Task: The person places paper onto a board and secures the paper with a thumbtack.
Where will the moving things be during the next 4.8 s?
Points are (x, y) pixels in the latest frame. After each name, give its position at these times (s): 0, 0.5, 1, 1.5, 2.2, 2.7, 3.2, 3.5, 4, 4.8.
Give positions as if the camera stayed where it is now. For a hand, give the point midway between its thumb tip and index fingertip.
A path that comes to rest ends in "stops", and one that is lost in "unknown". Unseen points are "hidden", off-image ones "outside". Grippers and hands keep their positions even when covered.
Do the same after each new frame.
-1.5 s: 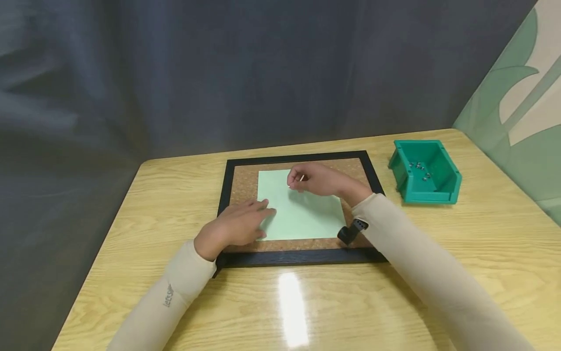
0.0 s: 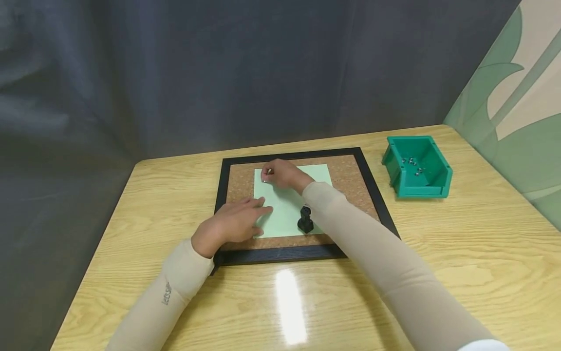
right hand: (270, 179) (267, 176) (265, 174) (266, 174) (271, 173) (270, 174) (270, 175) (270, 174) (272, 187) (310, 232)

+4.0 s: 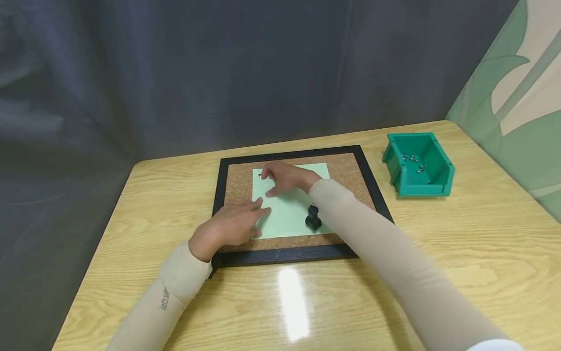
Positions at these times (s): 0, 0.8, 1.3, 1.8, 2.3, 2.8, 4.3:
metal thumbtack: (260, 175) (260, 175) (260, 175) (260, 175) (260, 174) (259, 174) (259, 159)
black-framed corkboard: (296, 203) (296, 203) (296, 203) (295, 201) (295, 202) (296, 201) (292, 182)
light green paper sheet: (293, 200) (293, 200) (293, 200) (293, 200) (293, 200) (293, 199) (289, 180)
left hand: (272, 223) (277, 232) (281, 247) (283, 252) (279, 253) (279, 255) (274, 226)
right hand: (270, 187) (308, 233) (322, 244) (328, 249) (326, 252) (327, 250) (324, 222)

